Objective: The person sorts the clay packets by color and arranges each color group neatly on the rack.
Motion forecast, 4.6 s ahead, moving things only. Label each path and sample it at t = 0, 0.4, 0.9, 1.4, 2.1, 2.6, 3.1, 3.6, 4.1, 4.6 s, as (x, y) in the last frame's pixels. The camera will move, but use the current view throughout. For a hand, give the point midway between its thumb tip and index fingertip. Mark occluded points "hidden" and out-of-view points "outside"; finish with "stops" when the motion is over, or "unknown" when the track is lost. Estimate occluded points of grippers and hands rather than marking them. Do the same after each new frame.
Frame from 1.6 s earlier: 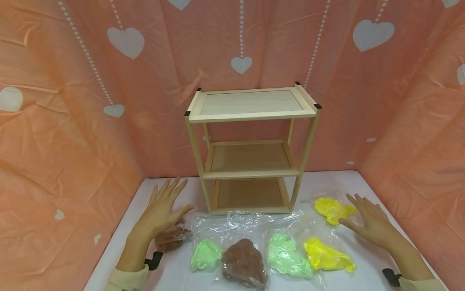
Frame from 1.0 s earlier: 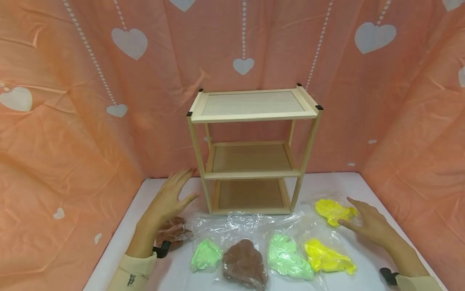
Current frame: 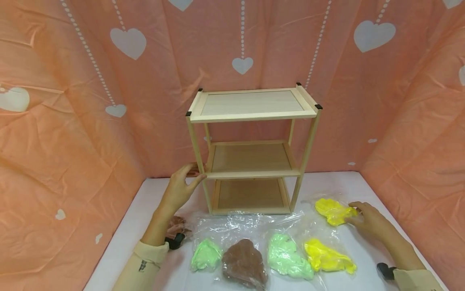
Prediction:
yellow clay packet: (334, 211) (334, 212) (331, 213) (330, 213) (330, 202) (332, 186) (334, 171) (335, 159) (345, 144) (352, 126)
right hand: (345, 213) (347, 214) (346, 218) (341, 220) (342, 208) (346, 196) (347, 182) (350, 170) (361, 156) (371, 138)

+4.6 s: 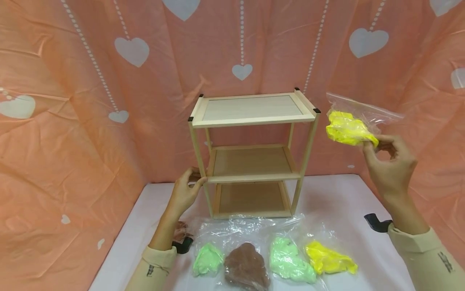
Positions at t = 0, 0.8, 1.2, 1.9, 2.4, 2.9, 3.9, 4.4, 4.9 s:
yellow clay packet: (349, 129) (335, 106) (320, 100) (286, 99) (267, 99) (246, 101) (224, 105) (221, 109) (221, 110)
right hand: (368, 140) (356, 115) (343, 108) (308, 104) (287, 102) (266, 103) (241, 105) (236, 106) (234, 107)

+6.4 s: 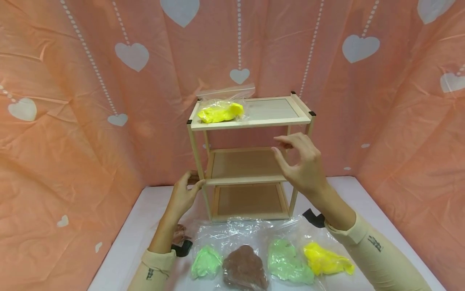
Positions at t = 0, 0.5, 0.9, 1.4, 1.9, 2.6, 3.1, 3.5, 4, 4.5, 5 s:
yellow clay packet: (326, 259) (326, 259) (326, 259) (326, 259) (326, 259) (326, 259) (326, 259) (324, 258) (324, 257) (325, 250) (325, 234)
right hand: (272, 144) (287, 164) (300, 180) (309, 197) (315, 214) (323, 241) (329, 255) (328, 257) (332, 259) (334, 252) (333, 237)

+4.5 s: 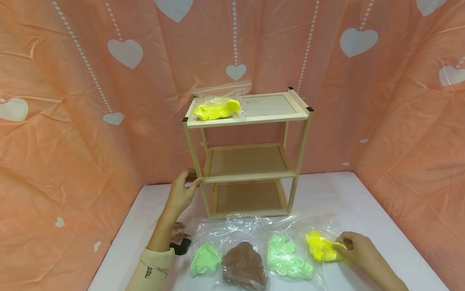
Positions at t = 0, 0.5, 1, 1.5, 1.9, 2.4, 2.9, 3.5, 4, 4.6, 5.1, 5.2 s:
yellow clay packet: (323, 247) (324, 231) (324, 216) (325, 202) (331, 188) (338, 172) (340, 154) (330, 128) (323, 108) (301, 95) (282, 94) (280, 93)
right hand: (333, 248) (332, 233) (335, 222) (338, 208) (345, 196) (356, 178) (359, 158) (349, 131) (342, 110) (321, 94) (301, 91) (298, 91)

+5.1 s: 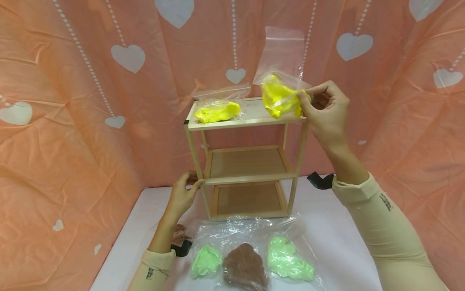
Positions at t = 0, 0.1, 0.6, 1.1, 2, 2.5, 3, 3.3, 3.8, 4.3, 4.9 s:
yellow clay packet: (280, 96) (279, 95) (270, 95) (268, 98) (267, 102) (268, 104) stops
right hand: (299, 93) (297, 94) (289, 93) (285, 94) (281, 103) (280, 103) (284, 102) (290, 105) (303, 125) (306, 158) (297, 199)

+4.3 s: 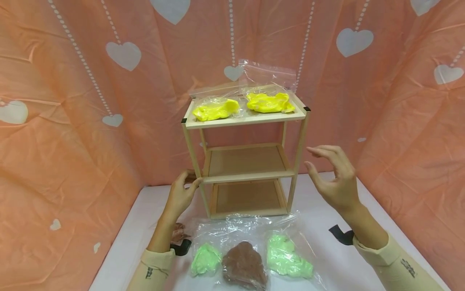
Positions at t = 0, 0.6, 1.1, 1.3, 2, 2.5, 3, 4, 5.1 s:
large green clay packet: (286, 256) (286, 256) (286, 256) (286, 256) (286, 256) (286, 256) (286, 256) (292, 249) (297, 231)
right hand: (306, 156) (297, 197) (295, 226) (295, 236) (294, 262) (293, 266) (292, 267) (302, 256) (308, 237)

